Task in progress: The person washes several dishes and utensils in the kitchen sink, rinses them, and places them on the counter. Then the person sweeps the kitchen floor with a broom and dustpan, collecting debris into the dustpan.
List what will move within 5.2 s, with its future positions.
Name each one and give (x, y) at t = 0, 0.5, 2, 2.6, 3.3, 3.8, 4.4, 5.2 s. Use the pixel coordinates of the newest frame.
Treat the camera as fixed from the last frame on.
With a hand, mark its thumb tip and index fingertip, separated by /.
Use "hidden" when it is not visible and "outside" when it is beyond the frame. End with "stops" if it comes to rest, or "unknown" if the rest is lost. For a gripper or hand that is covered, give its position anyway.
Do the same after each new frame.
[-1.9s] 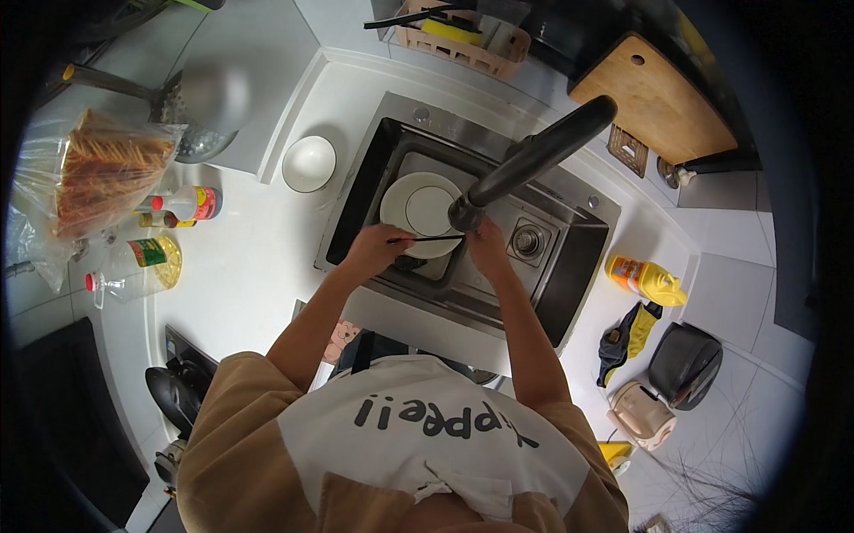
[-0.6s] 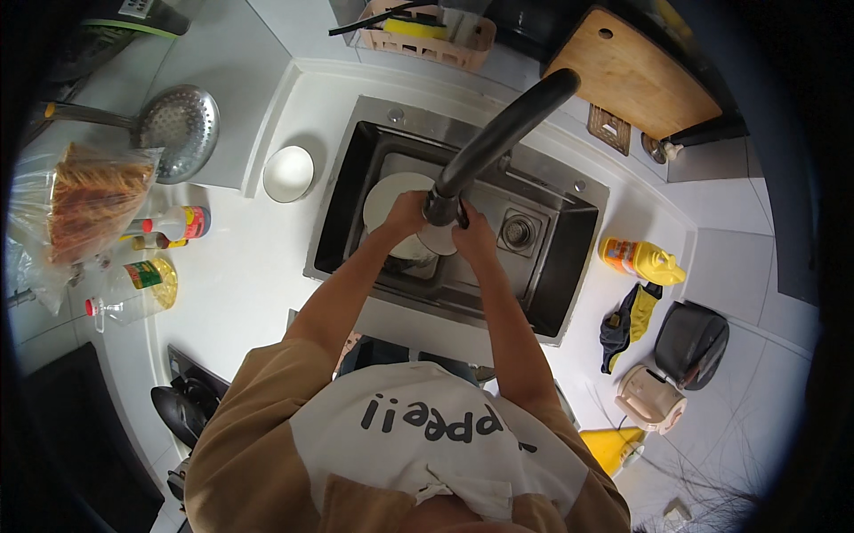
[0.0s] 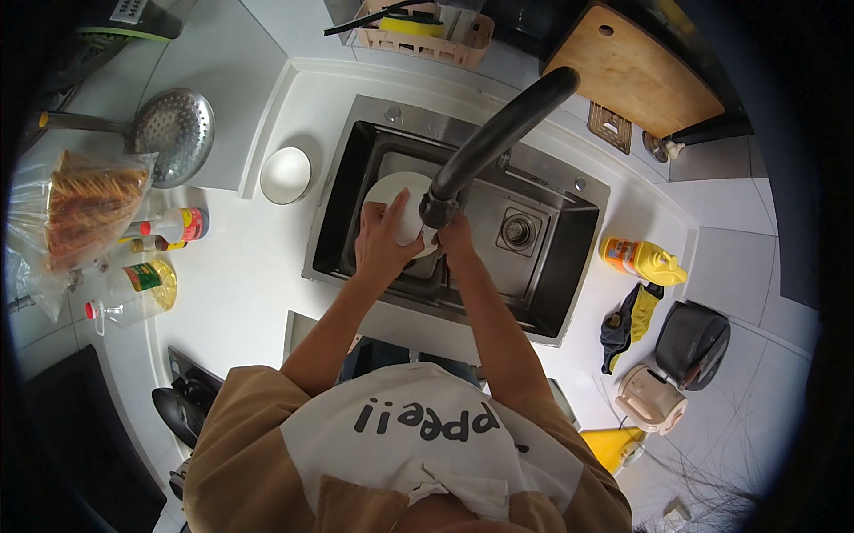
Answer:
small white bowl: (412, 224) (381, 214) (248, 275) (250, 272) (250, 272) (250, 274) (245, 281) (245, 281)
dark chopsticks: (467, 237) (463, 237) (435, 233) (441, 229) (438, 233) (492, 188) (499, 196) (472, 251)
left hand: (415, 237)/(400, 191) (377, 221)/(361, 195) (241, 288)/(246, 289) (242, 282)/(246, 284) (244, 281)/(246, 284) (244, 277)/(246, 285) (215, 276)/(206, 276) (372, 244)/(363, 233)
right hand: (437, 216)/(434, 213) (451, 220)/(447, 210) (431, 204)/(425, 189) (427, 206)/(422, 211) (423, 214)/(421, 217) (487, 187)/(493, 185) (498, 202)/(499, 196) (478, 260)/(477, 258)

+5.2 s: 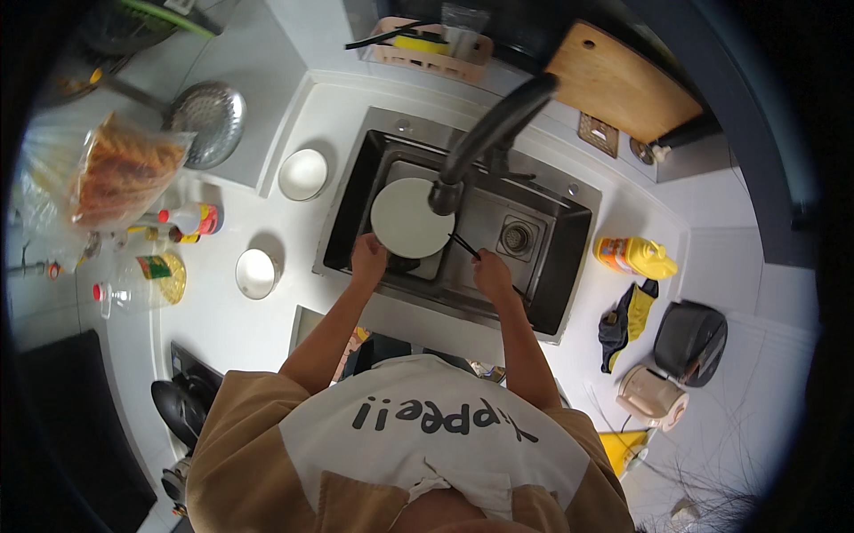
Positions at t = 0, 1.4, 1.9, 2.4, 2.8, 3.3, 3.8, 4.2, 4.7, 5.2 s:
large white bowl: (412, 219) (389, 223) (377, 228) (379, 231) (384, 236) (358, 215) (344, 187) (360, 182) (405, 205) (434, 222)
dark chopsticks: (474, 253) (490, 262) (487, 264) (486, 265) (486, 266) (479, 263) (491, 243) (528, 178) (523, 179) (500, 251)
left hand: (379, 245)/(371, 235) (360, 242)/(360, 234) (349, 250)/(348, 244) (353, 254)/(348, 246) (351, 256)/(353, 249) (315, 234)/(312, 214) (300, 210)/(289, 176) (316, 213)/(310, 176) (377, 234)/(376, 224) (409, 251)/(410, 241)
right hand: (480, 261)/(478, 260) (492, 274)/(494, 274) (491, 275)/(491, 273) (489, 277)/(490, 275) (489, 280)/(490, 278) (483, 278)/(484, 276) (492, 256)/(494, 249) (532, 201)/(534, 179) (527, 200)/(533, 169) (488, 231)/(490, 230)

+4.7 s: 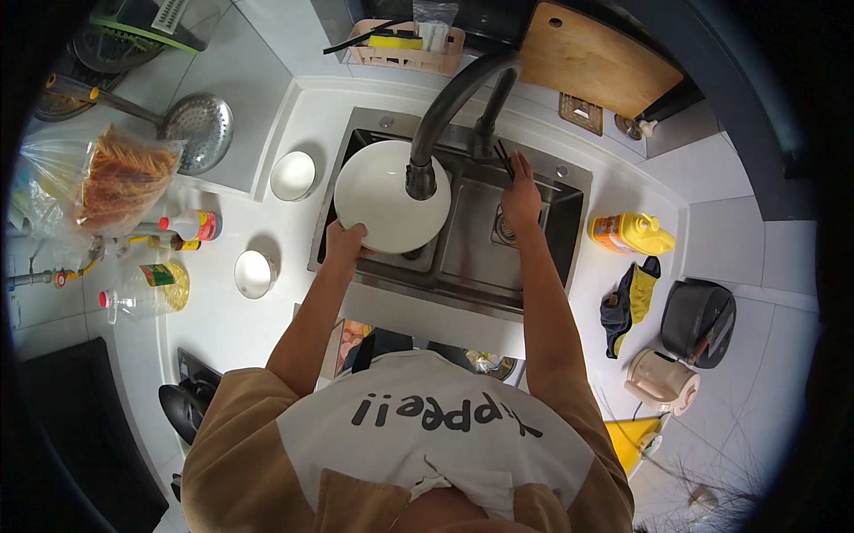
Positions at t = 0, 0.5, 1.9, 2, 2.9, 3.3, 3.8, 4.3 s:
large white bowl: (391, 197) (424, 212) (427, 220) (419, 223) (369, 196) (346, 205) (298, 278) (225, 347)
dark chopsticks: (507, 164) (489, 236) (495, 247) (488, 252) (481, 255) (483, 255) (464, 261) (417, 252)
left hand: (366, 227)/(365, 219) (399, 242)/(400, 234) (397, 250)/(403, 229) (390, 248)/(393, 222) (387, 232)/(348, 181) (361, 227)/(321, 186) (312, 306)/(321, 290) (264, 362)/(267, 354)
right hand: (513, 184)/(516, 153) (475, 217)/(479, 217) (472, 229)/(475, 231) (465, 238)/(467, 237) (467, 233)/(458, 240) (471, 236)/(462, 237) (438, 254)/(434, 258) (411, 254)/(397, 249)

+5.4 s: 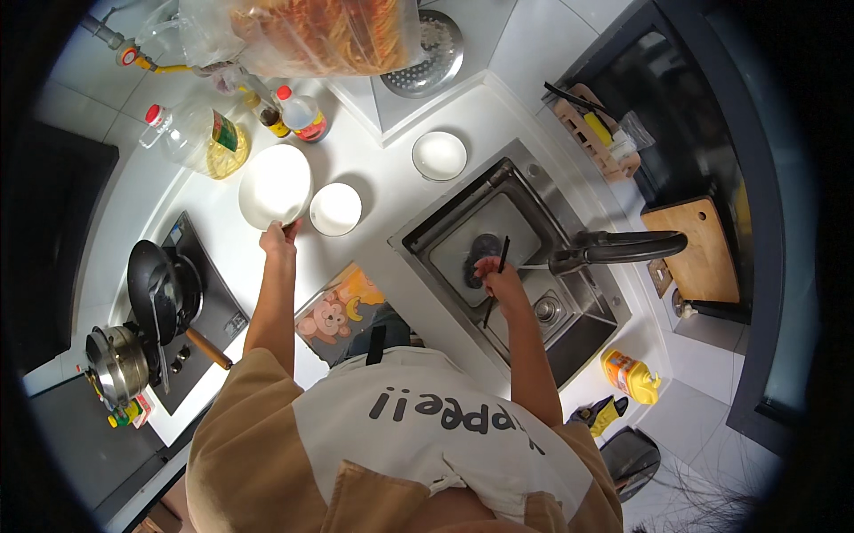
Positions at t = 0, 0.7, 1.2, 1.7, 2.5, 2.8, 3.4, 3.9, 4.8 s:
small white bowl: (335, 209) (335, 209) (311, 188) (269, 178) (273, 174) (274, 183) stops
small white bowl: (439, 156) (439, 156) (439, 156) (439, 156) (439, 156) (439, 155) (284, 164) (265, 178) (264, 178)
dark chopsticks: (495, 282) (498, 283) (497, 286) (499, 286) (506, 296) (512, 306) (535, 328) (528, 313) (595, 277)
left hand: (278, 221)/(281, 218) (299, 211)/(306, 225) (303, 204)/(307, 197) (260, 193)/(269, 200) (293, 169)/(290, 174) (422, 160)/(412, 168) (280, 185)/(288, 190) (258, 191)/(264, 198) (320, 188)/(309, 166)
right hand: (487, 280)/(477, 266) (488, 279)/(480, 266) (486, 284)/(479, 269) (488, 285)/(482, 269) (492, 294)/(488, 277) (498, 304)/(491, 289) (548, 312)/(551, 309) (532, 307)/(543, 295) (598, 273)/(604, 267)

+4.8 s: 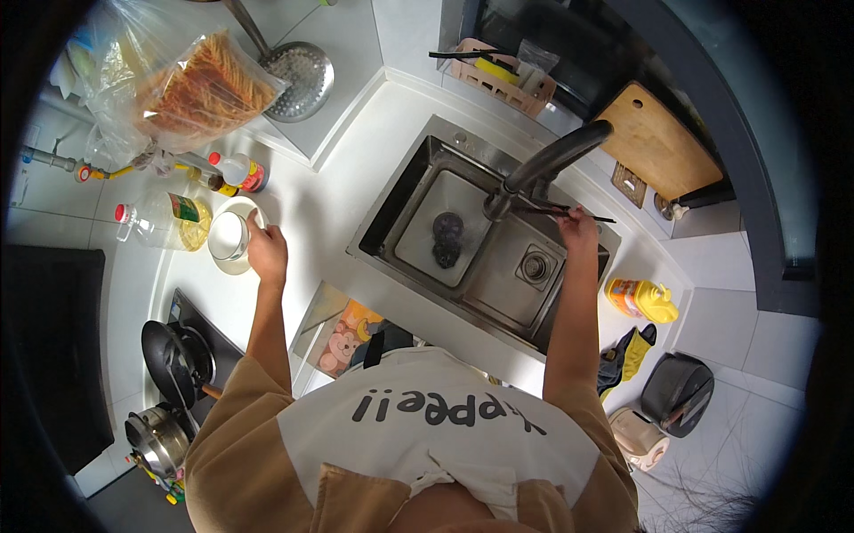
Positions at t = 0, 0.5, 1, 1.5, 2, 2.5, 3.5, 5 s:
dark chopsticks: (563, 213) (465, 269) (262, 229) (236, 212) (240, 207) (243, 209) (250, 211) (250, 211)
yellow and dark gray cloth: (624, 357) (624, 357) (624, 357) (624, 357) (624, 357) (634, 365) (338, 278) (426, 133)
left hand: (269, 226)/(254, 211) (434, 285)/(437, 280) (257, 211)/(253, 211) (240, 212)/(237, 217) (246, 215)/(239, 216) (381, 216)/(393, 203) (309, 266)/(317, 258) (426, 132)/(439, 120)
right hand: (567, 209)/(572, 201) (458, 264)/(455, 260) (441, 286)/(439, 270) (457, 285)/(453, 275) (476, 295)/(472, 283) (594, 360)/(621, 357) (422, 322)/(418, 296) (491, 332)/(494, 318)

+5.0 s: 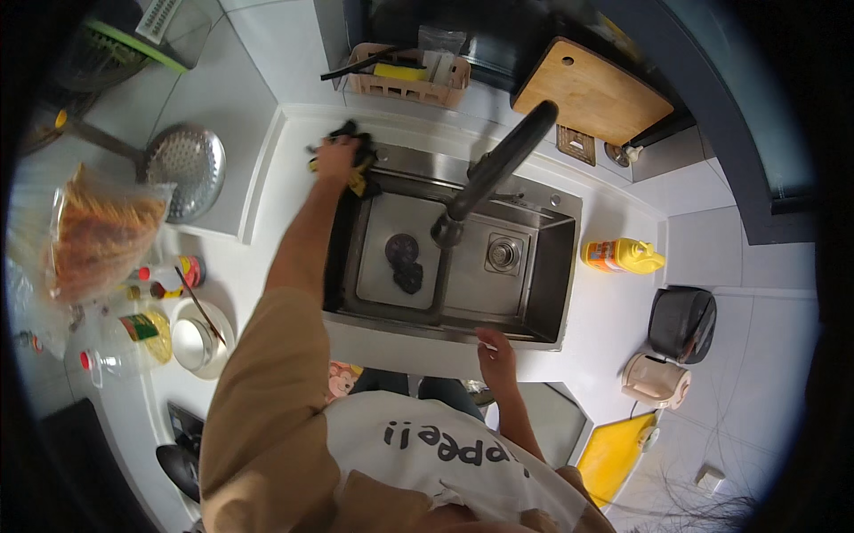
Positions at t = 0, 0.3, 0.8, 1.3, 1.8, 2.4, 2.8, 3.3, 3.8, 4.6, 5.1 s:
yellow and dark gray cloth: (347, 157) (289, 239) (419, 313) (266, 320) stops
steel pot lid: outside outside outside outside outside outside outside outside (180, 495) (176, 457) (185, 488)
steel two-handled pot: outside outside outside outside outside outside outside (181, 529) (282, 454) (506, 364) (572, 300)
left hand: (345, 159)/(355, 141) (284, 250)/(285, 232) (414, 344)/(410, 328) (236, 532)/outside outside outside outside outside (163, 507)/(155, 505) (156, 465)/(149, 464) (146, 473)/(135, 477)
right hand: (483, 344)/(480, 330) (504, 341)/(500, 331) (423, 354)/(423, 320) (331, 339)/(322, 324) (263, 523)/(251, 528) (210, 529)/(212, 517) (210, 523)/(206, 524) (210, 511)/(188, 496) (422, 491)/(410, 467) (555, 435)/(557, 407) (600, 374)/(603, 348)

